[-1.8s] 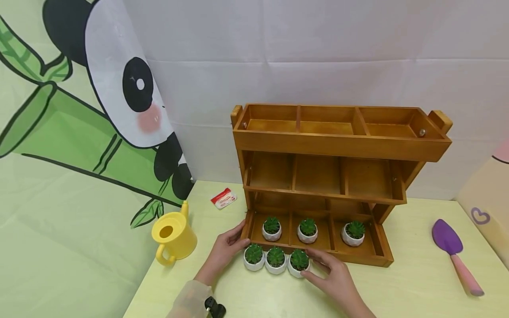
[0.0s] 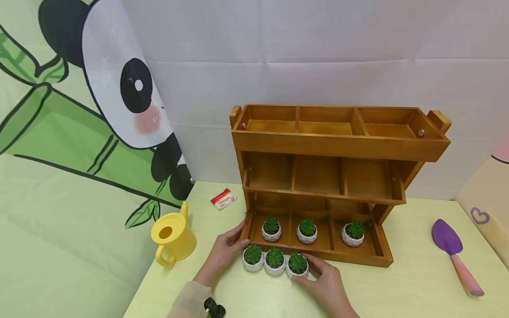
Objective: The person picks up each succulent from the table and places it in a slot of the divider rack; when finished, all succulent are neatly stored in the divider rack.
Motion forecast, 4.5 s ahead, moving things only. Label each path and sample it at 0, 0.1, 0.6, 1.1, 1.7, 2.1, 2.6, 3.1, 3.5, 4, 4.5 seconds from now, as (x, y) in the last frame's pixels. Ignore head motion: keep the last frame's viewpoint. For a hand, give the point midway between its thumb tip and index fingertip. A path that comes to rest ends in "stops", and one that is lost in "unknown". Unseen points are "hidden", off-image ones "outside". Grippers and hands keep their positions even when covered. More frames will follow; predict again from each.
succulent in white pot: (297, 266) (297, 267) (298, 267) (300, 263) (298, 251) (292, 234) (283, 208) (278, 183) (272, 173) (266, 168) (264, 169)
right hand: (289, 264) (289, 264) (289, 264) (291, 261) (291, 249) (284, 232) (276, 208) (272, 184) (266, 173) (258, 169) (255, 168)

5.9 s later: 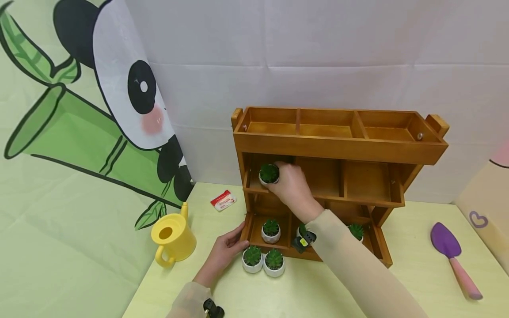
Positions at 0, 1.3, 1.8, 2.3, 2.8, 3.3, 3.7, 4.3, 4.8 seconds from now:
right hand: (261, 179) (265, 182) (270, 193) (271, 211) (271, 234) (273, 246) (274, 254) (276, 261) (270, 264)

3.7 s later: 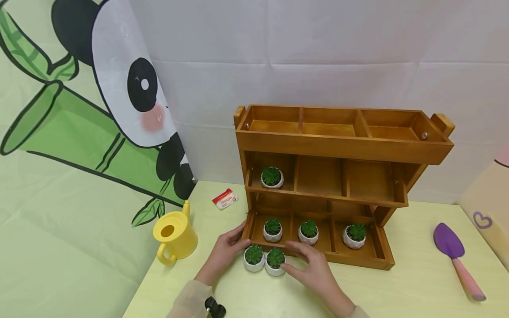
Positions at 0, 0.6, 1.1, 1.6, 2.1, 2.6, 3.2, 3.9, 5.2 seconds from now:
succulent in white pot: (275, 261) (275, 261) (275, 261) (273, 263) (273, 263) (275, 264) (280, 260) (295, 239) (320, 189)
right hand: (275, 253) (277, 260) (272, 263) (265, 263) (265, 262) (267, 262) (273, 259) (289, 238) (314, 191)

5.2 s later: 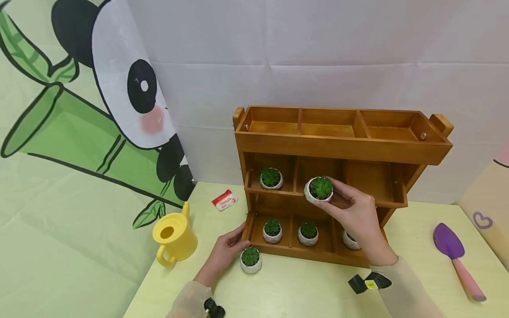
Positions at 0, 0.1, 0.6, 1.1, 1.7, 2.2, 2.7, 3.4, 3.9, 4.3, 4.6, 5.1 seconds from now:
succulent in white pot: (319, 190) (320, 186) (321, 179) (316, 179) (316, 179) (319, 180) stops
right hand: (313, 191) (315, 188) (315, 181) (308, 180) (308, 179) (312, 182) (315, 183) (317, 184) (323, 195) (316, 211) (305, 224) (282, 247)

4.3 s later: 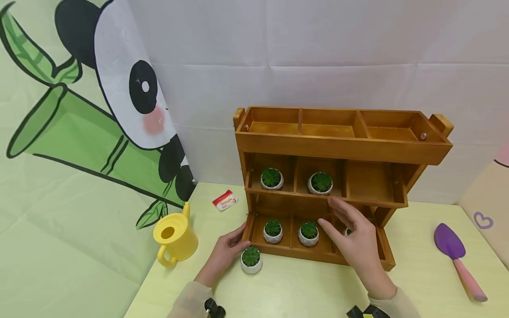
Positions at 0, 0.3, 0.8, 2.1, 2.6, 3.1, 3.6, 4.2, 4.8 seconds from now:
succulent in white pot: (251, 260) (251, 260) (251, 260) (251, 260) (248, 261) (250, 261) (253, 264) (264, 264) (286, 255)
right hand: (317, 211) (305, 224) (282, 247) (245, 258) (239, 258) (242, 258) (244, 261) (255, 261) (277, 254)

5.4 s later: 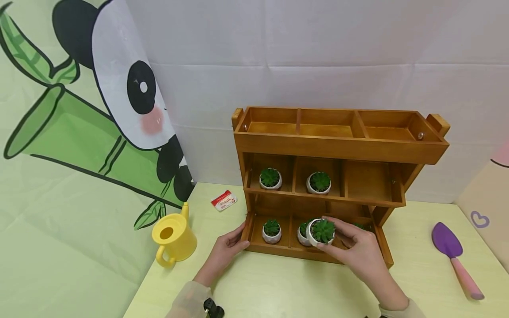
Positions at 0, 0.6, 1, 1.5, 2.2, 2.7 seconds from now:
succulent in white pot: (321, 232) (361, 196) (373, 182) (369, 181) (372, 182) (373, 184)
right hand: (312, 231) (354, 197) (367, 184) stops

